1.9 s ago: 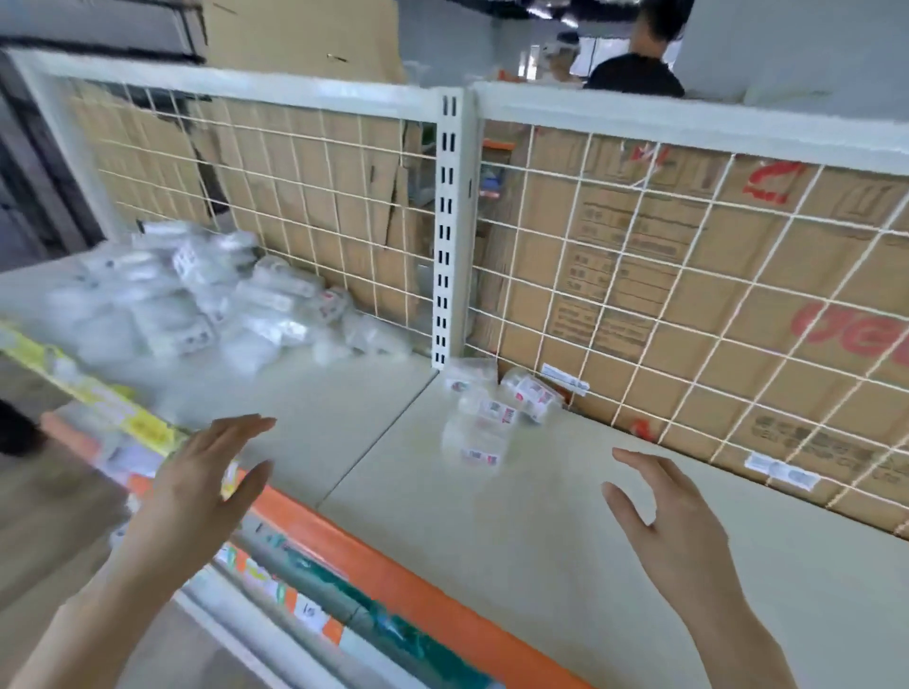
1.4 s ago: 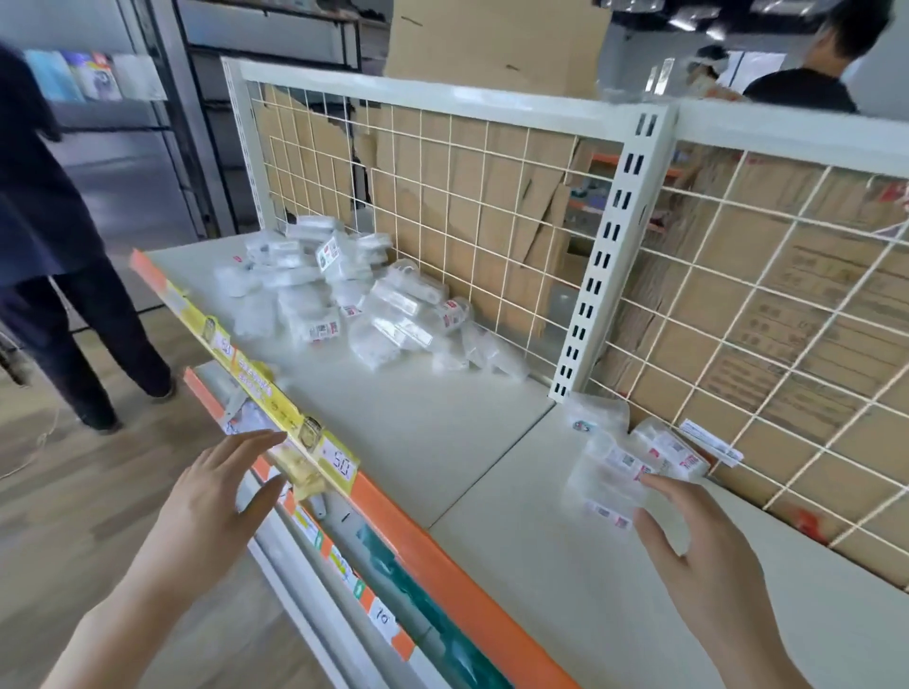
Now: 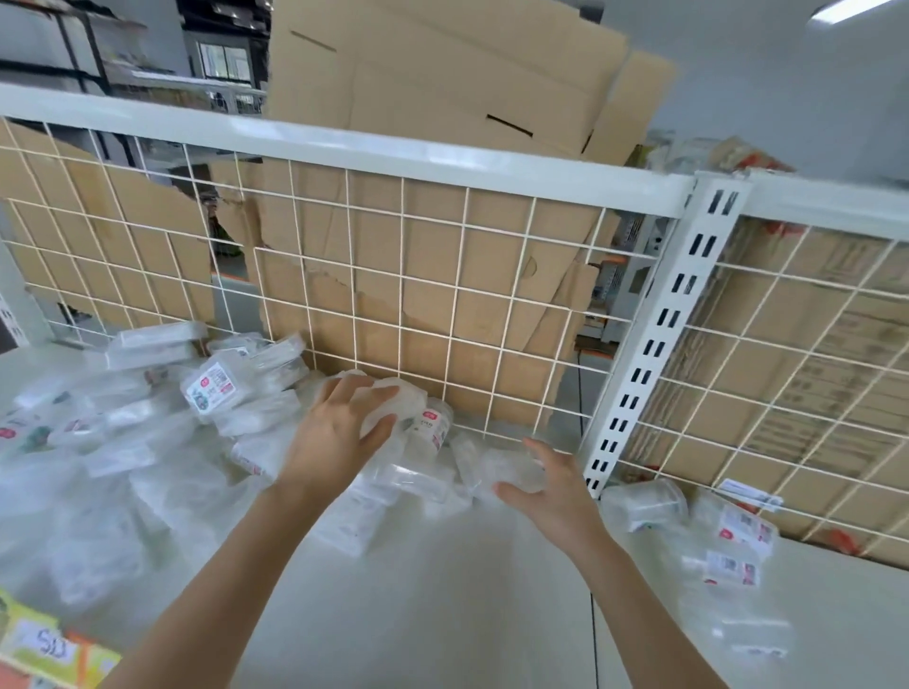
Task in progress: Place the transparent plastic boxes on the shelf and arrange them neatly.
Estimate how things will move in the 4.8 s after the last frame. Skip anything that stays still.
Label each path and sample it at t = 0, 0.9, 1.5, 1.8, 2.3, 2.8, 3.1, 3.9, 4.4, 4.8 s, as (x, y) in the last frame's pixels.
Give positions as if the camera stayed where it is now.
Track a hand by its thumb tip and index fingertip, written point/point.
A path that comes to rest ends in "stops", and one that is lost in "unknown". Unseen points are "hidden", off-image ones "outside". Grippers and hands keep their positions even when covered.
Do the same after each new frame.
clear flat plastic box: (392, 405) (778, 591) outside outside outside outside outside outside outside hidden
clear plastic box: (510, 470) outside outside outside outside outside outside outside stops
left hand: (391, 419)/(391, 401) (740, 606)/(701, 551) outside outside outside outside outside outside outside outside/(701, 668)
right hand: (493, 484)/(517, 436) outside outside outside outside outside outside outside outside outside

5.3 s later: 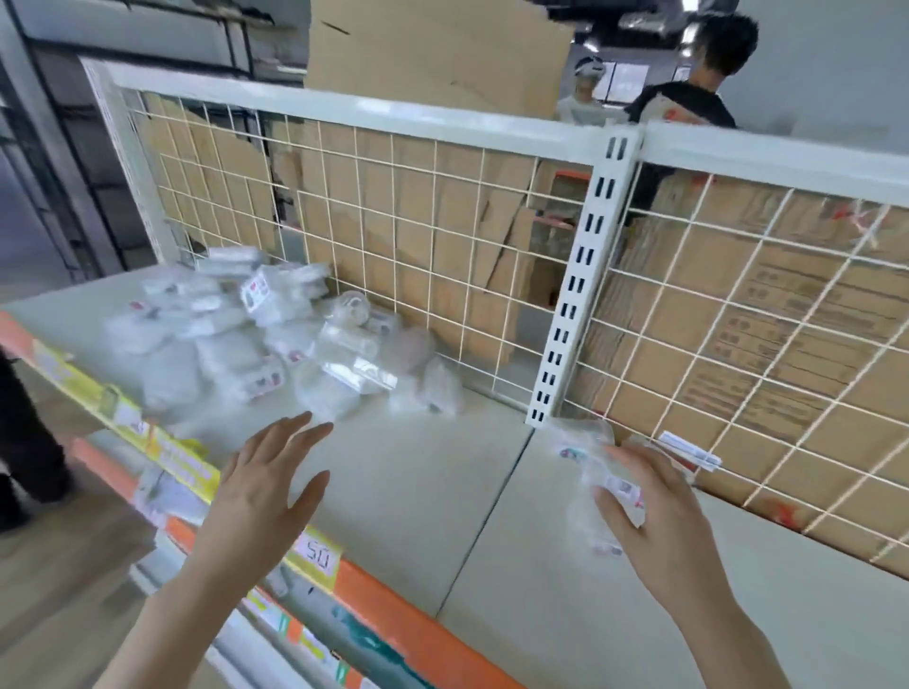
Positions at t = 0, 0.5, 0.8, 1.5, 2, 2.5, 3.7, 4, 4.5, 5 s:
frosted plastic box: (348, 338) (348, 338) (353, 331) (353, 332) (411, 383) (697, 608) outside outside outside outside
clear rectangular plastic box: (398, 358) (398, 358) (398, 358) (417, 373) (618, 491) outside hidden hidden outside hidden
left hand: (324, 471)/(328, 430) (310, 342)/(318, 319) (355, 337)/(360, 332) (356, 351)/(362, 316) (413, 401)/(436, 364) (740, 662)/(718, 574) outside outside outside outside
right hand: (596, 485)/(599, 452) (408, 383)/(429, 358) (368, 369)/(385, 355) (396, 378)/(418, 346) (589, 502)/(623, 462) outside unknown

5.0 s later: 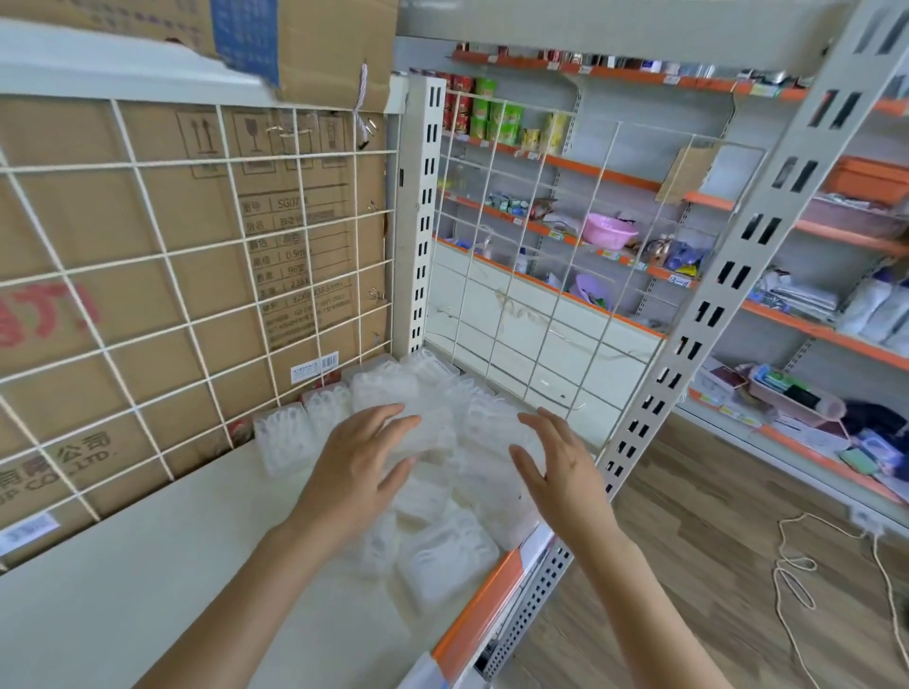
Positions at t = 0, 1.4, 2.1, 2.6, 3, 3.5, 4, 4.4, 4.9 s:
right hand: (511, 440)/(517, 418) outside unknown

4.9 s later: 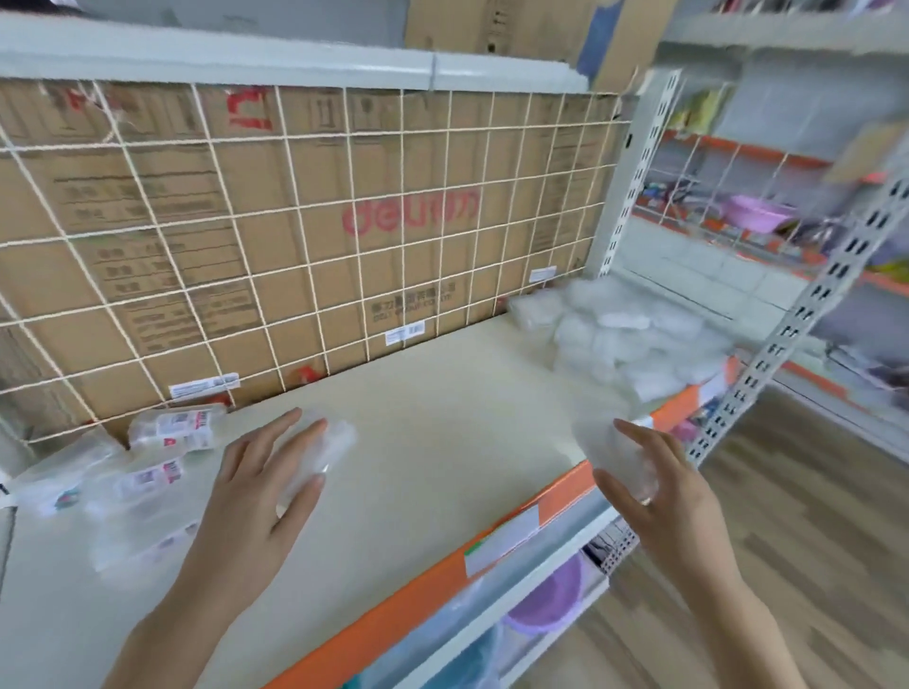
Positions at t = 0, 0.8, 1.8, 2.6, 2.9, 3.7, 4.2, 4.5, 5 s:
clear flat plastic case: (318, 448) (505, 355) (571, 295) (561, 302) stops
small frosted plastic box: (616, 455) (695, 404) (682, 308) (666, 320) stops
left hand: (322, 472)/(332, 424) (508, 367)/(517, 346) (577, 304)/(562, 287) (396, 412)/(394, 383) (274, 462)/(272, 424) outside outside unknown
right hand: (595, 475)/(611, 424) (673, 420)/(692, 387) (667, 315)/(671, 305) (616, 436)/(626, 404) (535, 432)/(540, 401) (242, 481)/(217, 441) outside outside outside

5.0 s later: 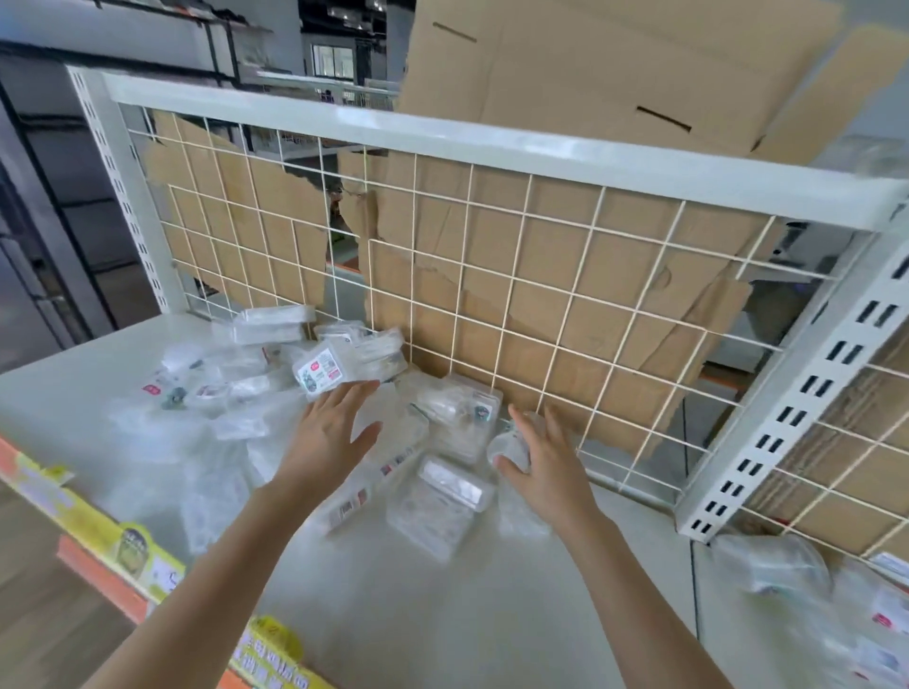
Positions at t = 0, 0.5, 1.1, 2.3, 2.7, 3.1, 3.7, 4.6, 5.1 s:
slim clear plastic box: (372, 371) (370, 397) (528, 492) outside outside outside outside outside outside
round clear container with red label: (510, 449) (566, 456) outside outside stops
left hand: (376, 422)/(371, 384) (375, 420)/(380, 384) (524, 510)/(540, 469) outside outside outside outside unknown
right hand: (493, 453)/(511, 400) (541, 472)/(564, 417) outside outside unknown

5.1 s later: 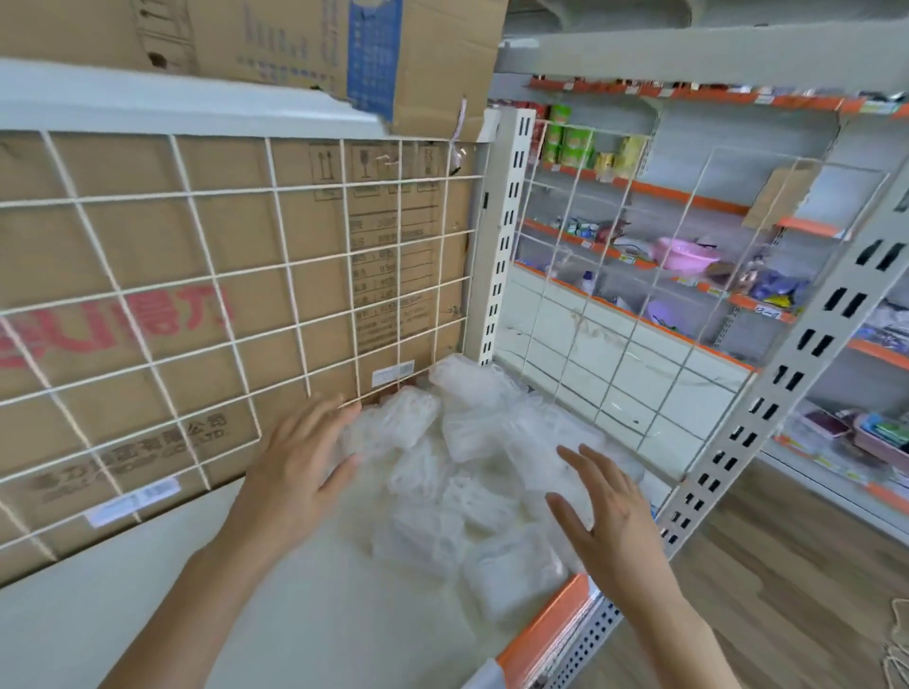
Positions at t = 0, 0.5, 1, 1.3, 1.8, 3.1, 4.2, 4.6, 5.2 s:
left hand: (362, 448)/(358, 411) outside unknown
right hand: (548, 491)/(553, 450) (350, 659)/(372, 589) outside outside unknown

